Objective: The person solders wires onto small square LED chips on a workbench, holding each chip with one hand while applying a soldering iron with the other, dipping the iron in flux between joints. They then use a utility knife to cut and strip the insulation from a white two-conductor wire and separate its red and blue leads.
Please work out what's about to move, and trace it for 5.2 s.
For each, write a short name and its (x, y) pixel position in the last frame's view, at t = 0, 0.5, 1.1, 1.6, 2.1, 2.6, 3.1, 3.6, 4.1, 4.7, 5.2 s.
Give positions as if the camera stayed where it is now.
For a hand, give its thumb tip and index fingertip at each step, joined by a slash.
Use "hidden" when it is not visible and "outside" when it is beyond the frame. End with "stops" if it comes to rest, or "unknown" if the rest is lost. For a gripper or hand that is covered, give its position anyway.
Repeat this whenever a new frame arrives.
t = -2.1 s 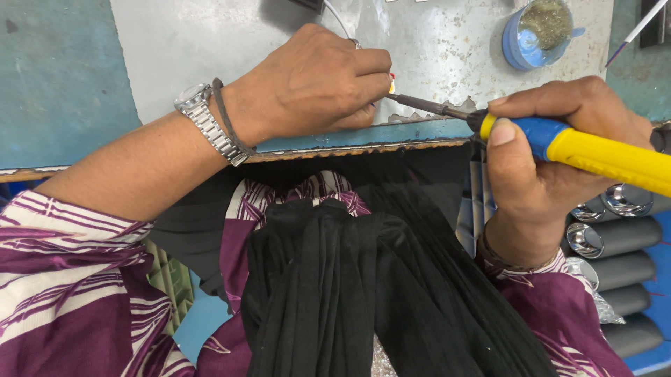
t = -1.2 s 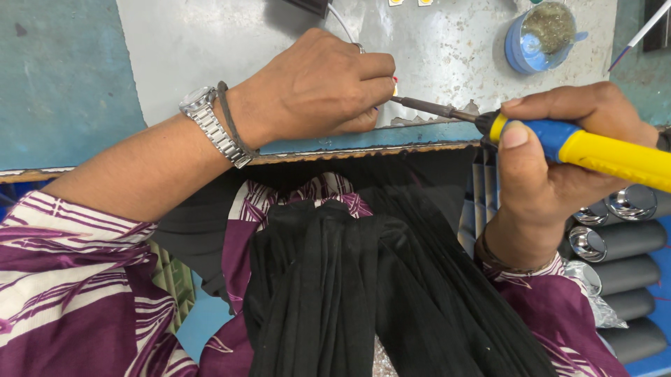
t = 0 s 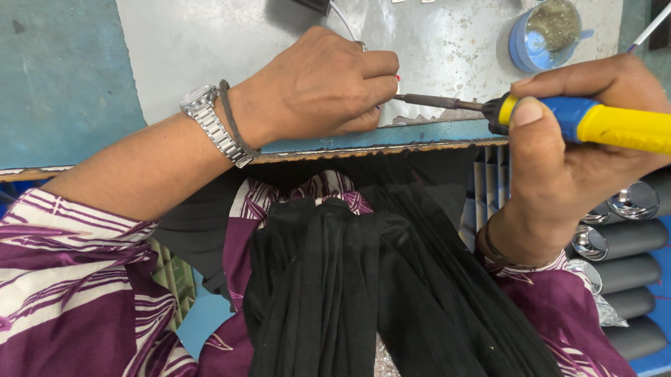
yellow and blue soldering iron: (549, 116) (529, 131) (592, 137) (625, 141) (621, 148) (610, 153) (559, 147) (544, 138) (562, 147) (629, 123) (509, 76)
left hand: (372, 103)/(366, 90) (373, 105)/(368, 90) (372, 107)/(367, 90) (370, 102)/(365, 90) (372, 104)/(374, 89) (366, 97)/(364, 93) (371, 97)/(373, 89) (372, 98)/(381, 83) (371, 96)/(376, 84) (373, 97)/(373, 86) (372, 86)/(390, 77)
right hand: (528, 110)/(531, 103) (524, 123)/(528, 111) (595, 131)/(590, 113) (623, 144)/(607, 124) (618, 146)/(616, 127) (605, 150)/(605, 130) (535, 139)/(542, 125) (518, 129)/(532, 123) (540, 133)/(543, 119) (642, 140)/(623, 125) (465, 74)/(496, 60)

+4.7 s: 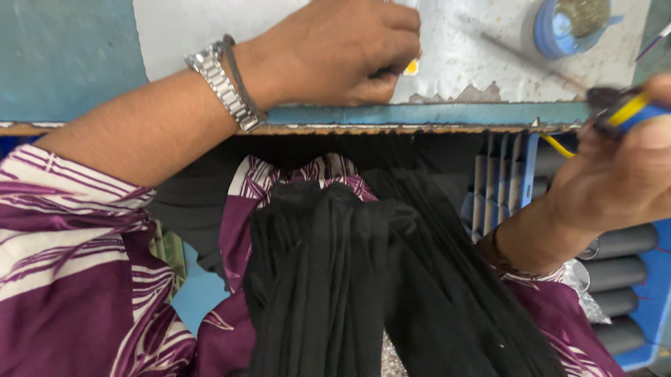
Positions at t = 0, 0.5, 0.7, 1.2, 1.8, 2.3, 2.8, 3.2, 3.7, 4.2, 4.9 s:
yellow and blue soldering iron: (648, 115) (534, 57) (501, 42) (495, 47) (492, 40) (479, 43) (475, 35) (478, 35) (486, 41) (485, 45) (481, 33)
left hand: (388, 74)/(389, 62) (386, 65)/(404, 57) (404, 58)/(411, 57) (403, 57)/(410, 51) (401, 71)/(403, 57) (408, 62)/(406, 54) (405, 73)/(400, 68) (408, 68)/(402, 62) (394, 59)/(389, 48) (398, 65)/(396, 52) (379, 68)/(375, 55)
right hand: (660, 133)/(641, 117) (488, 54)/(523, 38) (443, 63)/(487, 29) (428, 63)/(480, 37) (425, 67)/(469, 32) (423, 61)/(464, 34) (424, 60)/(471, 19) (423, 57)/(469, 28) (421, 58)/(477, 29) (422, 66)/(474, 29) (412, 57)/(458, 21)

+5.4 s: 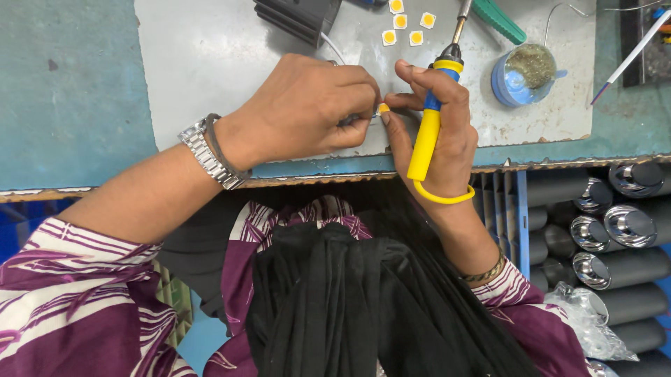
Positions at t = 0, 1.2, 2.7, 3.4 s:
yellow and blue soldering iron: (439, 88) (476, 99) outside outside
square white and yellow LED chip: (384, 109) (385, 100) (386, 93) (380, 94)
left hand: (362, 119)/(354, 112) (361, 117)/(357, 104) (360, 113)/(360, 100) (365, 103)/(349, 101)
right hand: (386, 110)/(418, 82) (438, 107)/(461, 81) outside outside

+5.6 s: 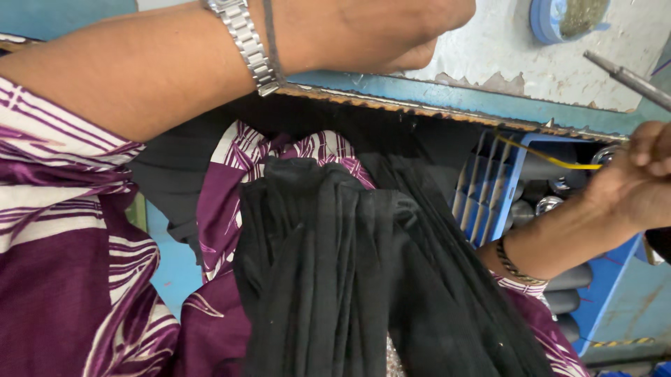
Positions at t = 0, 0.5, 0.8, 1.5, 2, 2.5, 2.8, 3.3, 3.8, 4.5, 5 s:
yellow and blue soldering iron: (665, 102) outside outside (589, 130) (589, 127) (623, 123) (604, 116) (599, 114) (606, 116) (608, 82) (650, 96)
left hand: (430, 30)/(425, 19) (421, 39)/(417, 25) (422, 37)/(416, 25) (421, 41)/(418, 23) (423, 34)/(422, 22) (422, 33)/(417, 22) (422, 33)/(420, 23) (421, 34)/(418, 24) (419, 35)/(418, 24) (416, 40)/(412, 28) (414, 40)/(408, 23)
right hand: outside outside outside (588, 124)/(603, 109) (584, 120)/(595, 106) (621, 110)/(619, 102) (609, 105)/(610, 99) (594, 109)/(595, 101) (600, 111)/(603, 103) (598, 78)/(599, 74) (634, 80)/(631, 75)

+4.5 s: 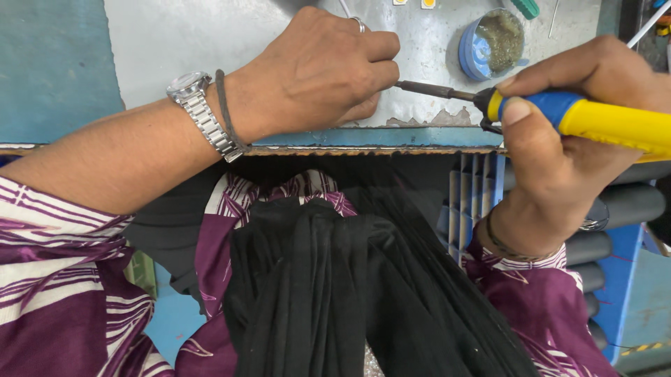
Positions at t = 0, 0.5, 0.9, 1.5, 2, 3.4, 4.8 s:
yellow and blue soldering iron: (535, 109) (571, 118) (556, 117) (544, 105) (564, 112) (570, 122) (627, 142)
white wire with red and blue leads: (346, 9) (346, 9) (345, 9) (341, 7) (339, 6) (346, 6) (391, 55)
left hand: (371, 87)/(365, 79) (369, 87)/(361, 76) (371, 85)/(364, 75) (369, 81)/(358, 71) (368, 83)/(359, 72) (363, 84)/(357, 71) (390, 78)/(388, 59)
right hand: (522, 109)/(529, 101) (549, 108)/(555, 100) (545, 104)/(551, 98) (527, 101)/(535, 95) (557, 104)/(563, 93) (573, 116)/(574, 102) (640, 156)/(618, 135)

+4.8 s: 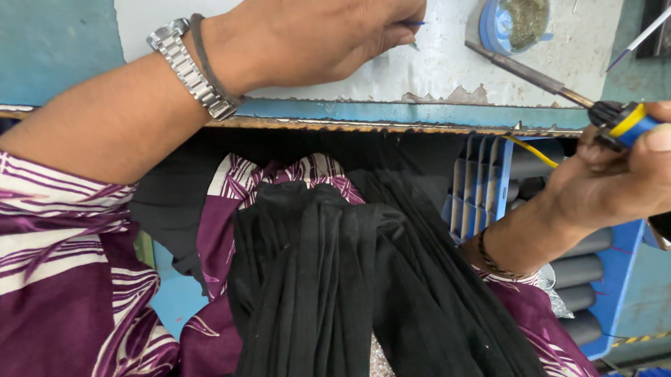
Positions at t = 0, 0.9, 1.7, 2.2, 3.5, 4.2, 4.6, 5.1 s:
yellow and blue soldering iron: (650, 128) (585, 124) (563, 111) (561, 110) (548, 117) (572, 123) (560, 116) (556, 113)
white wire with red and blue leads: (411, 23) outside outside outside outside stops
left hand: (409, 48)/(407, 27) (373, 62)/(367, 52) (375, 60)/(366, 49) (377, 58)/(371, 48) (376, 62)/(371, 50) (376, 61)/(370, 52) (375, 60)/(372, 47) (380, 61)/(376, 48)
right hand: (664, 143)/(640, 121) (591, 119)/(592, 106) (569, 105)/(568, 93) (564, 103)/(566, 92) (542, 110)/(548, 96) (568, 112)/(572, 103) (556, 110)/(562, 99) (552, 102)/(556, 95)

